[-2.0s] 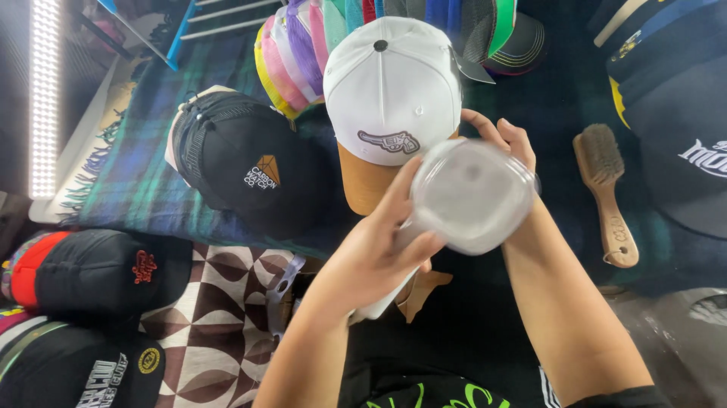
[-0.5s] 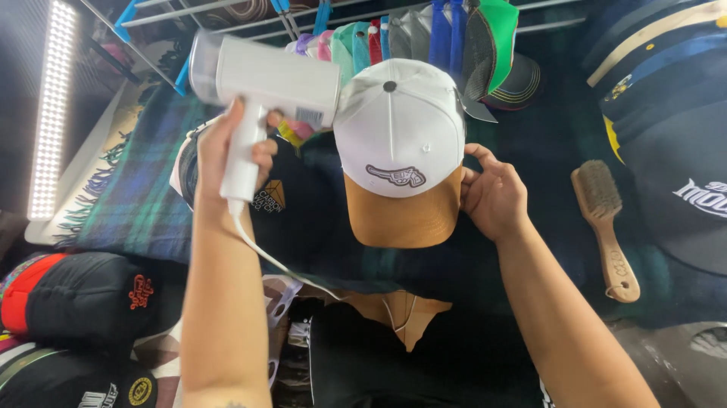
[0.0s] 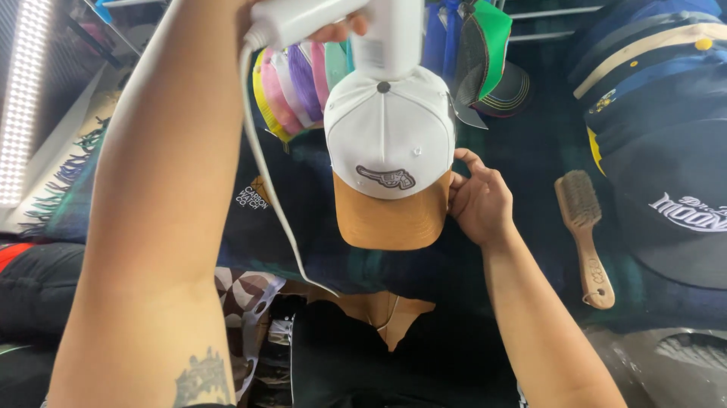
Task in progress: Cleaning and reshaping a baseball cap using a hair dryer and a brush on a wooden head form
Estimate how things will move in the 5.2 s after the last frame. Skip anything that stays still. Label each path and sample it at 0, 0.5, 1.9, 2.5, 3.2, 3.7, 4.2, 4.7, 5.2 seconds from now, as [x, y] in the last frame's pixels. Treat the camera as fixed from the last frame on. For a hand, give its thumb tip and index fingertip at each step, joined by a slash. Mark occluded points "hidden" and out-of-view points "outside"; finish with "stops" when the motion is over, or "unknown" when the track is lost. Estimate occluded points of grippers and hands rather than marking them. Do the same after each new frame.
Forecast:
white handheld steamer dryer: [388, 81] [532, 79] [558, 213] [494, 157] [509, 146] stops
right hand: [479, 168]/[457, 154] [482, 167]/[457, 154] [508, 259]/[535, 233] [484, 198]/[509, 160] [465, 259]/[475, 216] [480, 232]/[497, 188] [461, 124]/[450, 102] [457, 112]/[443, 94] [456, 113]/[445, 113]

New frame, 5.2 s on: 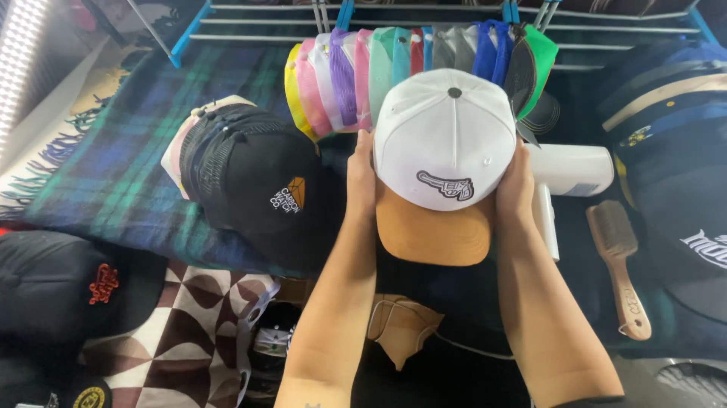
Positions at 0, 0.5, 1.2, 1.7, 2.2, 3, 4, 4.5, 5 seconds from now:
white baseball cap with tan brim: [442, 163] [450, 155] [455, 150] [475, 137] [508, 275] [551, 257] [577, 323] [577, 326] [554, 322]
left hand: [364, 131]/[389, 123] [367, 120]/[398, 103] [378, 145]/[383, 116] [387, 154]/[390, 113] [425, 290]/[458, 292] [423, 404]/[429, 358] [466, 369]/[435, 318] [479, 386]/[451, 329] [430, 365]/[396, 302]
right hand: [520, 136]/[499, 134] [531, 124]/[506, 105] [516, 153]/[511, 129] [526, 157]/[517, 132] [569, 264]/[549, 232] [608, 338]/[614, 300] [638, 381]/[639, 321] [627, 381]/[629, 322] [625, 383]/[622, 326]

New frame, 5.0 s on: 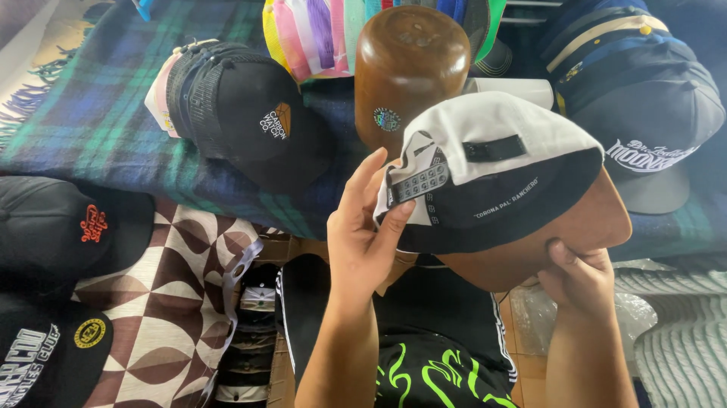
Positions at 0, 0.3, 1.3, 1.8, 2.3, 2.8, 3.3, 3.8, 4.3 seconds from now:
white baseball cap with tan brim: [502, 185] [518, 187] [516, 203] [521, 216] [482, 193] [447, 185] [478, 191] [491, 220] [496, 196]
left hand: [409, 203]/[381, 154] [417, 218]/[390, 155] [473, 222]/[473, 179] [488, 192]/[495, 146] [433, 155]/[449, 145] [401, 175]/[419, 152] [428, 204]/[438, 182] [459, 195]/[462, 184] [457, 195]/[489, 156]
right hand: [558, 247]/[557, 208] [570, 246]/[571, 203] [571, 241]/[564, 209] [583, 248]/[572, 211] [534, 260]/[520, 246] [552, 224]/[556, 193] [538, 221]/[577, 173] [601, 236]/[542, 200] [517, 221]/[489, 225]

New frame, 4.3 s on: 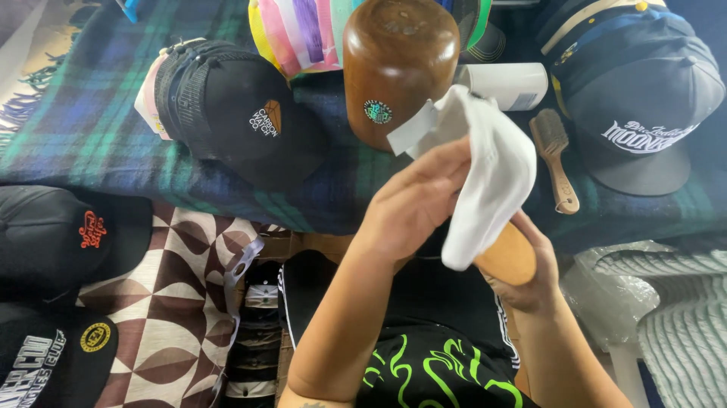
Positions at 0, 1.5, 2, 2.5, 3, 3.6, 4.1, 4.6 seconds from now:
white baseball cap with tan brim: [488, 184] [546, 188] [520, 179] [523, 171] [526, 186] [536, 191] [472, 200] [458, 199]
left hand: [446, 186]/[477, 144] [517, 214]/[518, 183] [505, 224]/[533, 178] [514, 176]/[516, 173] [511, 195]/[510, 195] [499, 208]/[506, 209] [470, 166]/[486, 151] [404, 146]/[419, 117]
right hand: [513, 208]/[484, 214] [479, 237]/[474, 247] [475, 239]/[479, 253] [481, 237]/[472, 243] [480, 248]/[469, 251] [472, 240]/[481, 253] [501, 220]/[482, 215] [535, 209]/[522, 197]

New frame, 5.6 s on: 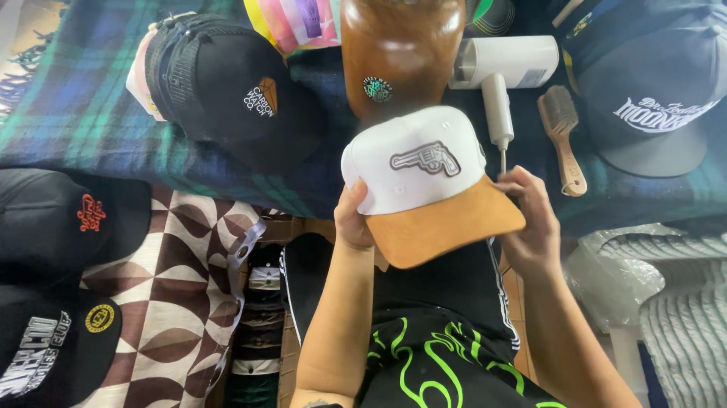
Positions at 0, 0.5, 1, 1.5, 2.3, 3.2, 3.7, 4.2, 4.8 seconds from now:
white baseball cap with tan brim: [429, 185] [441, 206] [442, 222] [461, 175] [469, 205] [462, 188] [468, 166] [459, 156] [432, 163]
left hand: [368, 174]/[382, 147] [385, 183]/[400, 162] [366, 188]/[405, 160] [455, 203]/[443, 168] [394, 191]/[386, 168] [415, 197]/[421, 176] [433, 210]/[419, 183] [391, 198]/[421, 180] [411, 226]/[431, 204]
right hand: [494, 216]/[523, 172] [478, 211]/[480, 194] [478, 225]/[485, 213] [470, 192]/[477, 189] [514, 194]/[522, 217] [516, 187]/[517, 149] [505, 225]/[523, 178] [511, 237]/[522, 246] [560, 172]/[584, 137]

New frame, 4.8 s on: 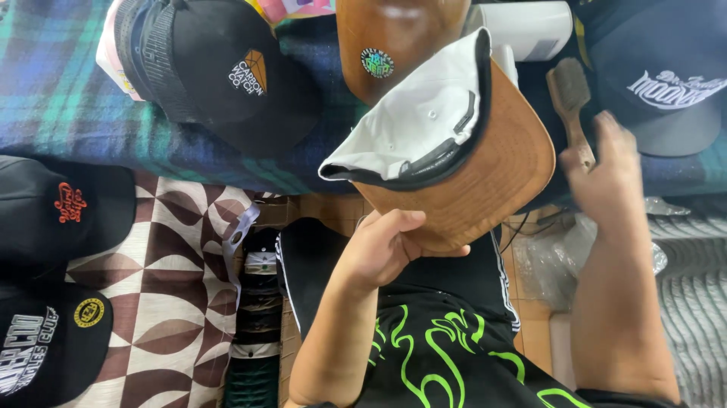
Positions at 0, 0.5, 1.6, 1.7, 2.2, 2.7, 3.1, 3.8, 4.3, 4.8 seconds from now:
white baseball cap with tan brim: [443, 145] [431, 135] [383, 121] [396, 126] [388, 125] [397, 123] [387, 117] [388, 118] [406, 121] [505, 139]
wooden brush: [573, 113] [595, 115] [483, 211] [475, 197] [474, 231] [506, 129] [547, 181] [472, 146] [587, 180] [458, 223]
left hand: [420, 213]/[440, 189] [429, 212]/[439, 200] [416, 201]/[422, 202] [418, 205]/[425, 197] [410, 207]/[414, 213] [423, 219]/[429, 233] [408, 208]/[402, 225] [410, 206]/[417, 201] [417, 216]/[420, 200] [462, 245]/[463, 237]
right hand: [574, 152]/[602, 114] [617, 151]/[612, 115] [515, 239]/[505, 220] [498, 226]/[487, 205] [485, 261]/[489, 239] [506, 174]/[516, 146] [538, 233]/[558, 206] [473, 193]/[478, 165] [567, 245]/[565, 242] [493, 260]/[489, 231]

